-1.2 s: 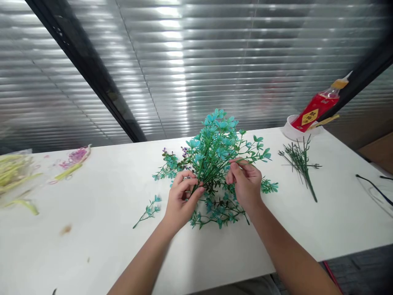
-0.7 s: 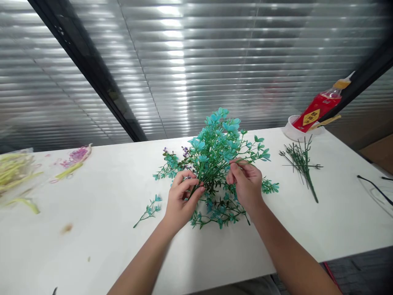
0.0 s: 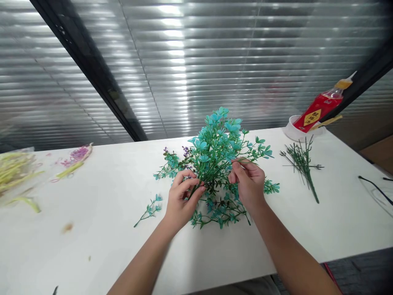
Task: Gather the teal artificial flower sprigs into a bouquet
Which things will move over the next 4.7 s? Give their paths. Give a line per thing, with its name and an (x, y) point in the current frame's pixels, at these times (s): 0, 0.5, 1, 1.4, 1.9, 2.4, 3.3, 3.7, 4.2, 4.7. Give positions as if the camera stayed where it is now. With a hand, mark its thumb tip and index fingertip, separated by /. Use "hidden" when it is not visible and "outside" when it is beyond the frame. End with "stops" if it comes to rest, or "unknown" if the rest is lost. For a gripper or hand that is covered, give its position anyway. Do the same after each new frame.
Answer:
teal flower bouquet: (214, 150) (213, 149) (212, 149) (210, 150) (193, 141) (184, 135) (196, 139) (207, 142) (214, 144) (218, 144)
teal flower sprig: (206, 219) (206, 219) (206, 219) (206, 219) (206, 219) (210, 199) (244, 169) (246, 165) (242, 159) (243, 156)
left hand: (202, 186)/(202, 187) (201, 186)/(200, 187) (200, 186)/(199, 187) (198, 184)/(197, 185) (191, 177)/(186, 180) (186, 174)/(180, 177) (195, 179)/(189, 180) (201, 184)/(197, 184) (204, 187)/(201, 186) (204, 187)/(203, 187)
right hand: (232, 162)/(230, 164) (229, 163)/(227, 167) (226, 164)/(225, 169) (225, 165)/(224, 164) (204, 198)/(206, 199) (209, 186)/(208, 187) (225, 172)/(225, 170) (225, 169)/(225, 169) (221, 169)/(223, 173) (221, 170)/(224, 176)

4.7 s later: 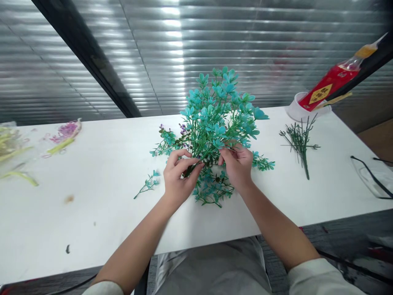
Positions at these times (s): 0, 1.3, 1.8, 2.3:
teal flower bouquet: (216, 119) (219, 119) (212, 111) (205, 113)
left hand: (200, 163)/(199, 163) (196, 164)/(202, 163) (196, 161)/(196, 160) (196, 159)/(192, 159)

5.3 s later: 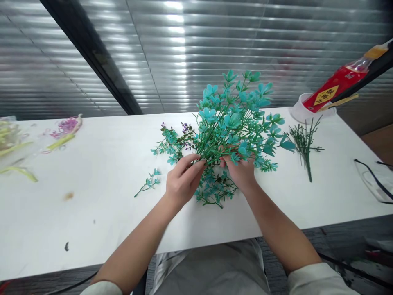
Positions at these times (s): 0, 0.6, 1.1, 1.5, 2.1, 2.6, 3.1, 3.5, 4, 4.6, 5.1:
teal flower bouquet: (228, 123) (209, 111) (200, 108) (188, 105) (181, 108) (182, 109) (183, 110) (185, 110) (188, 115) (195, 120) (200, 121)
teal flower sprig: hidden hidden hidden hidden (239, 182) (239, 182) (239, 182) (240, 182) (239, 157) (224, 151) (229, 144)
left hand: (201, 167)/(205, 164) (197, 162)/(195, 158) (193, 156)/(187, 158) (190, 152)/(179, 157) (186, 149)/(176, 154) (188, 150)/(176, 155) (189, 151)/(178, 155) (190, 151)/(178, 156) (194, 154)/(186, 156) (199, 156)/(191, 155) (204, 161)/(195, 157)
right hand: (218, 153)/(223, 161) (214, 158)/(217, 162) (211, 159)/(216, 167) (217, 149)/(212, 157) (218, 173)/(220, 179) (234, 185)/(237, 185) (244, 193)/(247, 181) (242, 184)/(243, 181) (243, 158)/(246, 153) (219, 155)/(229, 151) (221, 154)/(218, 143)

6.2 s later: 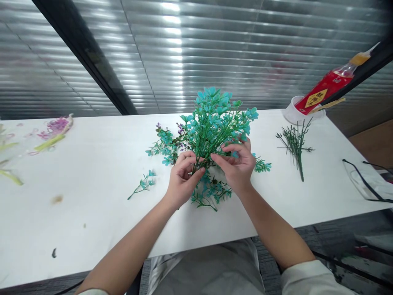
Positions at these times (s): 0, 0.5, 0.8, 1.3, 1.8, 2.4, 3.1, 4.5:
teal flower bouquet: (212, 131) (213, 132) (211, 133) (207, 133) (206, 133) (188, 127) (178, 123) (205, 133)
teal flower sprig: (236, 141) (235, 139) (231, 139) (228, 139) (227, 139) hidden hidden hidden
teal flower sprig: (203, 199) (203, 199) (203, 199) (203, 199) (203, 199) (203, 199) (202, 183) (244, 128)
left hand: (206, 170)/(205, 161) (207, 170)/(205, 163) (206, 167)/(203, 166) (205, 166)/(202, 168) (203, 165)/(200, 166) (194, 157)/(187, 158) (184, 150)/(180, 154) (206, 167)/(201, 172)
right hand: (213, 155)/(222, 152) (213, 156)/(222, 152) (211, 159)/(218, 153) (208, 161)/(215, 155) (205, 161)/(212, 157) (205, 178)/(210, 176) (205, 187)/(211, 188) (224, 147)/(230, 141)

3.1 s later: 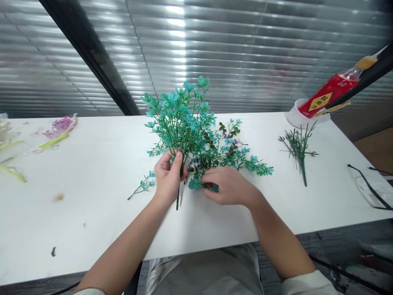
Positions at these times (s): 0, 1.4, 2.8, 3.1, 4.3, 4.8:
teal flower bouquet: (179, 125) (206, 135) (209, 135) (210, 135) (204, 133) (195, 130)
teal flower sprig: (203, 185) (246, 131) (253, 133) stops
left hand: (185, 151)/(181, 156) (206, 169)/(202, 174) (208, 171)/(204, 173) (208, 172)/(204, 174) (201, 167)/(197, 168) (198, 164)/(192, 164)
right hand: (205, 189)/(212, 191) (226, 150)/(232, 144) (229, 151)/(235, 144) (230, 153)/(234, 144) (225, 153)/(229, 147) (227, 154)/(230, 148)

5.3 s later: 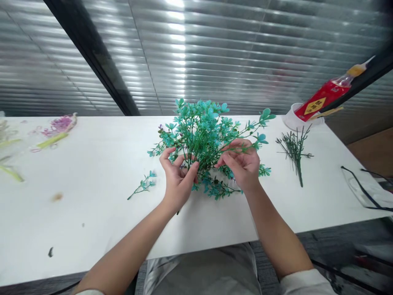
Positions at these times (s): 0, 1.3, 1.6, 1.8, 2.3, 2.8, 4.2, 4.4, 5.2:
teal flower bouquet: (198, 135) (185, 129) (184, 129) (185, 129) (185, 129) (182, 128) (182, 130) (182, 129) (182, 124)
teal flower sprig: hidden (205, 175) (205, 174) (209, 171) (217, 155) (215, 156) (219, 156) (219, 155) (220, 158)
left hand: (199, 163)/(179, 153) (184, 153)/(177, 154) (184, 153)/(177, 154) (184, 155)/(177, 154) (188, 157)/(180, 155) (195, 163)/(197, 160) (193, 167)/(196, 154) unknown
right hand: (224, 156)/(231, 147) (205, 181)/(203, 172) (205, 178)/(203, 172) (209, 174)/(207, 168) (226, 148)/(222, 151) (224, 149)/(221, 154) (228, 156)/(220, 149) (227, 155)/(219, 148) (204, 166)/(202, 163)

